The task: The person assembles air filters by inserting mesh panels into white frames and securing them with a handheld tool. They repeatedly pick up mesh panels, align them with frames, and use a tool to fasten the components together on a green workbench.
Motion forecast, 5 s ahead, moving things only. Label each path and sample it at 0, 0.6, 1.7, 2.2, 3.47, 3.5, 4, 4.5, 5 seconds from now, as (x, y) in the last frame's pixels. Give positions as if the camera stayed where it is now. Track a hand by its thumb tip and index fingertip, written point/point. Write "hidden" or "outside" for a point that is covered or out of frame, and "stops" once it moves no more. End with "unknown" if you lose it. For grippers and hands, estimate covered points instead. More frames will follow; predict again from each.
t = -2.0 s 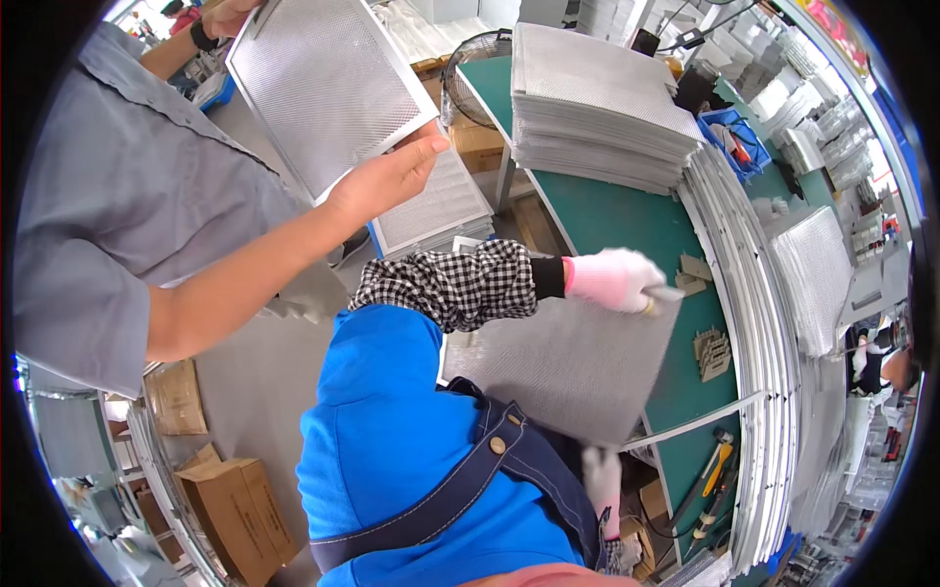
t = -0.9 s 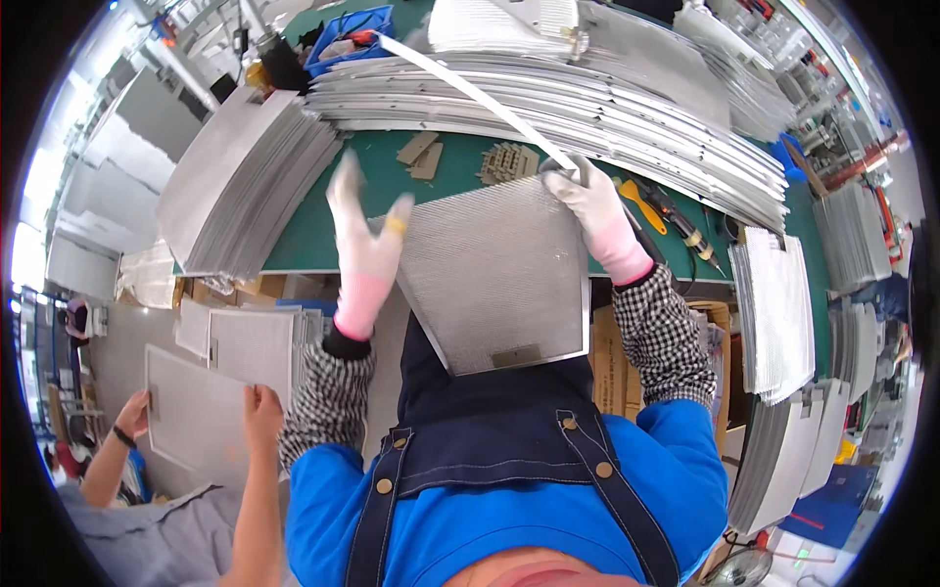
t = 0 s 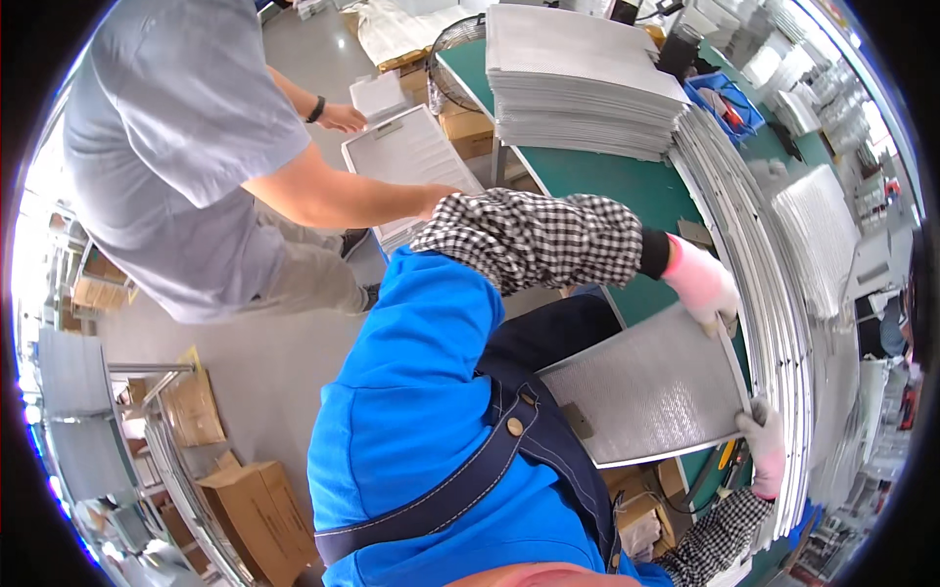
framed metal mesh filter: (407, 164) (407, 164) (405, 168) (386, 163) (422, 168) (421, 167) (415, 176) (402, 136) (253, 34)
left hand: (710, 341)/(718, 325) (724, 368)/(749, 334) (374, 214)/(368, 225) (338, 208)/(337, 204) (376, 150)/(359, 131) (391, 143)/(372, 122) (342, 181)/(343, 180) (319, 134)/(324, 126) (452, 85)/(428, 55)
right hand: (740, 422)/(739, 412) (739, 390)/(738, 378) (735, 368)/(732, 356) (732, 358)/(728, 348) (721, 356)/(724, 348) (721, 359)/(723, 351) (730, 344)/(726, 336) (728, 347)/(725, 340) (718, 345)/(717, 341)

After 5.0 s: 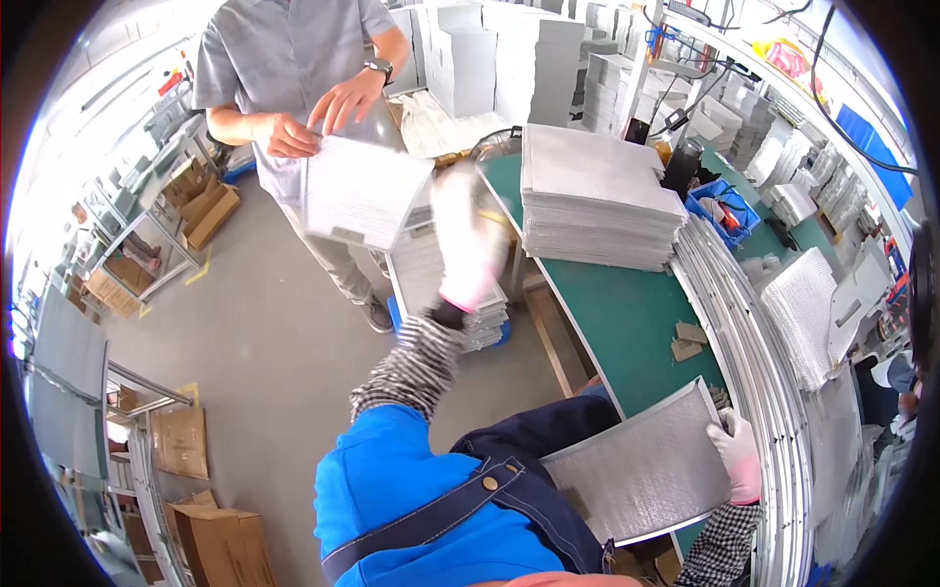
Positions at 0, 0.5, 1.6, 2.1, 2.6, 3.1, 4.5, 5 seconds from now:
framed metal mesh filter: (643, 467) (649, 481) (649, 478) (639, 473) (655, 465) (646, 468) (688, 323) (689, 321)
small black-handled hammer: hidden hidden hidden hidden hidden hidden (813, 420) (778, 415)
left hand: (497, 202)/(481, 174) (707, 406)/(703, 396) (683, 425)/(698, 417) (677, 395)/(686, 383) (684, 403)/(680, 399) (680, 397)/(672, 401) (747, 410)/(756, 381) (743, 415)/(755, 387)
right hand: (712, 428)/(711, 426) (716, 447)/(716, 443) (705, 464)/(702, 445) (702, 435)/(706, 414) (690, 433)/(706, 401) (673, 427)/(690, 404) (794, 427)/(808, 400) (772, 436)/(780, 404)

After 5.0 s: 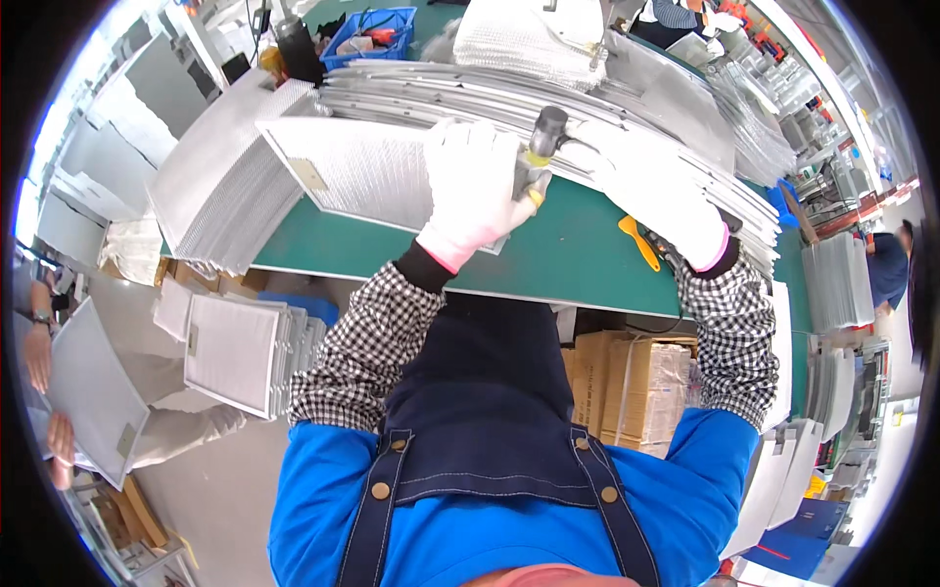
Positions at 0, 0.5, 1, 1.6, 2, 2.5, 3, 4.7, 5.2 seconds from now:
framed metal mesh filter: (379, 173) (377, 170) (354, 163) (359, 170) (358, 171) (356, 174) (352, 181) (395, 177) (405, 169)
small black-handled hammer: (576, 144) (602, 197) (602, 190) (563, 224) (575, 234) (592, 171) (608, 230) (618, 253) (618, 253)
left hand: (537, 179)/(518, 147) (531, 165)/(511, 142) (532, 181)/(505, 165) (535, 172)/(508, 148) (539, 177)/(508, 156) (537, 184)/(511, 164) (519, 196)/(500, 192) (554, 183)/(550, 159) (559, 193)/(551, 169)
right hand: (593, 168)/(566, 133) (625, 163)/(602, 179) (593, 181)/(592, 158) (584, 174)/(567, 199) (590, 176)/(575, 198) (594, 153)/(589, 129) (610, 242)/(607, 215) unknown

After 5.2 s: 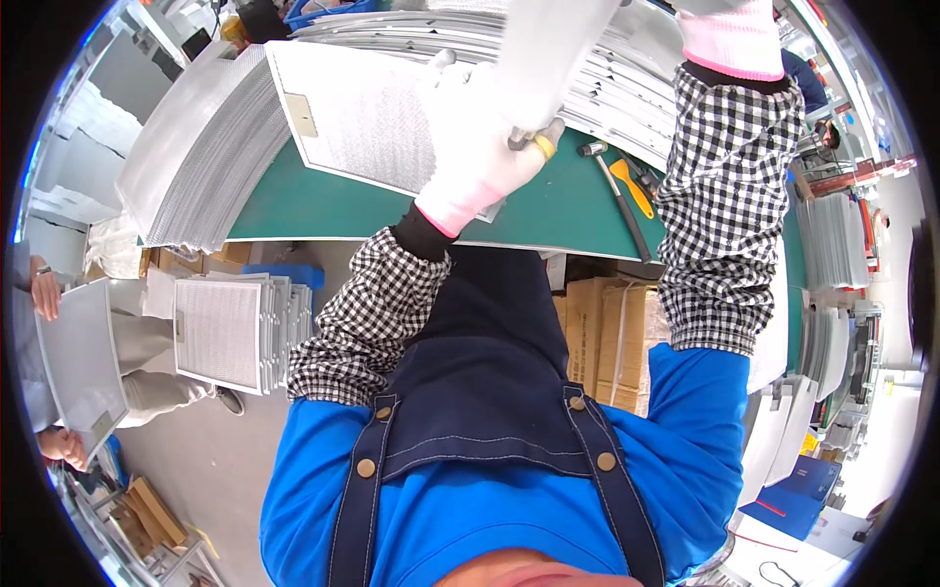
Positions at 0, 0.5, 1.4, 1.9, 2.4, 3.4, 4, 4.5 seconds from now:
framed metal mesh filter: (379, 117) (371, 120) (370, 121) (348, 249) (492, 217) (506, 225) (504, 235) (517, 244)
orange electric screwdriver with gray screw feeder: hidden (634, 41) (582, 3) (558, 28) (536, 54) (531, 40) (495, 43) (628, 60)
left hand: (546, 133)/(537, 109) (547, 138)/(539, 116) (537, 127)/(520, 73) (186, 234)/(214, 213) (455, 169)/(454, 150) (511, 186)/(511, 153) (512, 197)/(510, 155) (516, 207)/(513, 187)

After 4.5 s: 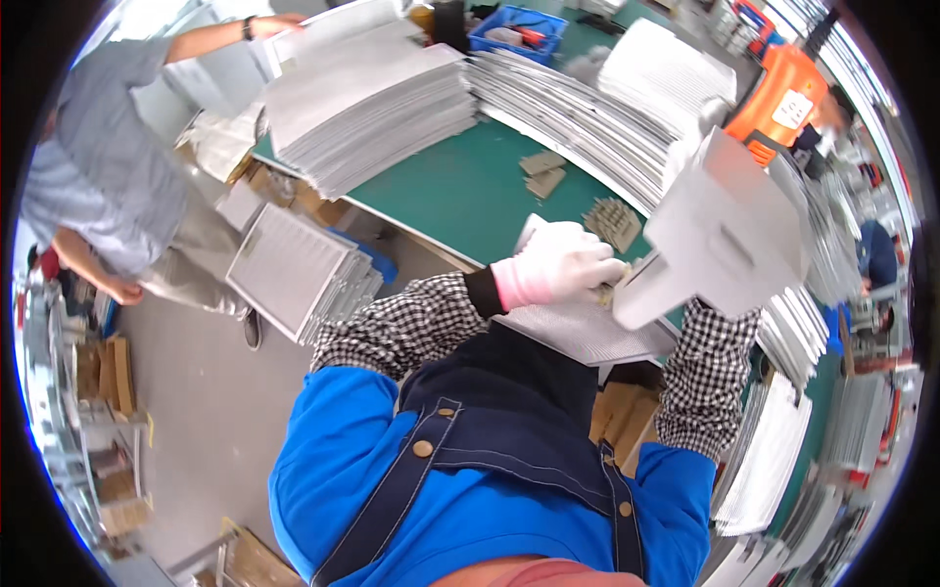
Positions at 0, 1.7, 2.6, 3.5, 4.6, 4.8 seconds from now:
framed metal mesh filter: (587, 323) (282, 270) stops
orange electric screwdriver with gray screw feeder: (737, 198) (749, 120) (746, 48) stops
notched metal mesh sheet: hidden hidden (291, 38) (580, 269) (580, 281) (577, 278)
thin translucent mesh sheet: hidden hidden (762, 189) (806, 193) (778, 215) (772, 211)
left hand: (608, 287)/(613, 270) (219, 278)/(209, 288) outside (537, 141)/(583, 151) (545, 154)/(582, 170) (534, 151)/(577, 165)
right hand: (759, 153)/(727, 135) (807, 96)/(806, 73) (799, 231)/(814, 244) (822, 251)/(825, 248) (792, 260)/(795, 266) (783, 252)/(794, 257)

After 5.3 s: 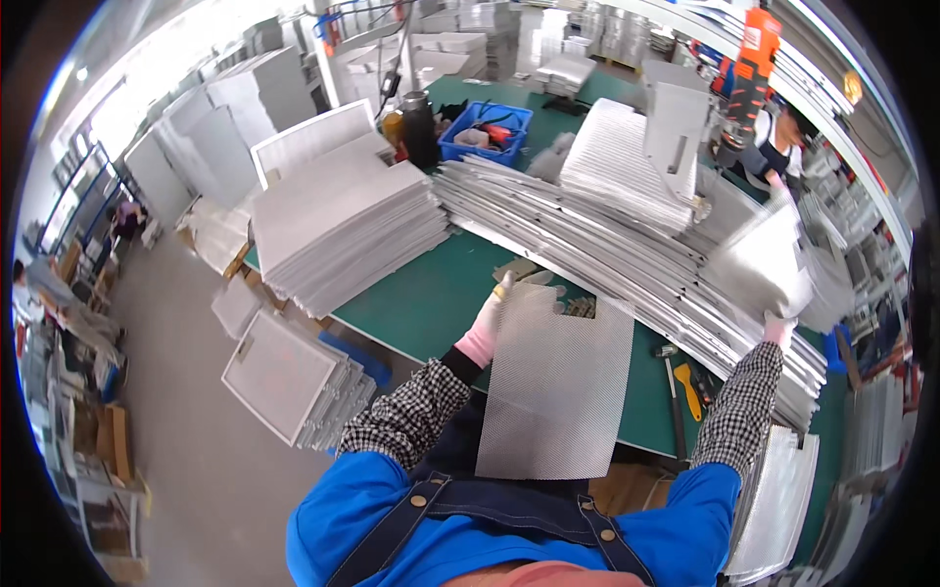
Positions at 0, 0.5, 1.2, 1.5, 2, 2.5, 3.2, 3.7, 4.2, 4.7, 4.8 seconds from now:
thin translucent mesh sheet: (761, 257) (778, 274) (588, 405) (583, 409) (568, 416) (564, 424) (578, 419) (751, 363) (775, 270) stops
left hand: (508, 270)/(550, 276) (510, 268)/(547, 274) (513, 267)/(553, 278) (504, 267)/(556, 281) (509, 277)/(549, 280) (503, 277)/(543, 276) (509, 270)/(548, 277) (506, 273)/(539, 275) (511, 287)/(540, 288) (525, 288)/(554, 294) (527, 288)/(558, 295)
right hand: (766, 310)/(796, 319) (825, 305)/(829, 303) (631, 404)/(638, 388) (627, 406)/(628, 392) (636, 404)/(628, 386) (625, 413)/(623, 387) (632, 421)/(621, 402) (799, 404)/(804, 386) (727, 179)/(746, 167) (672, 165)/(688, 155) (688, 164)/(701, 155)

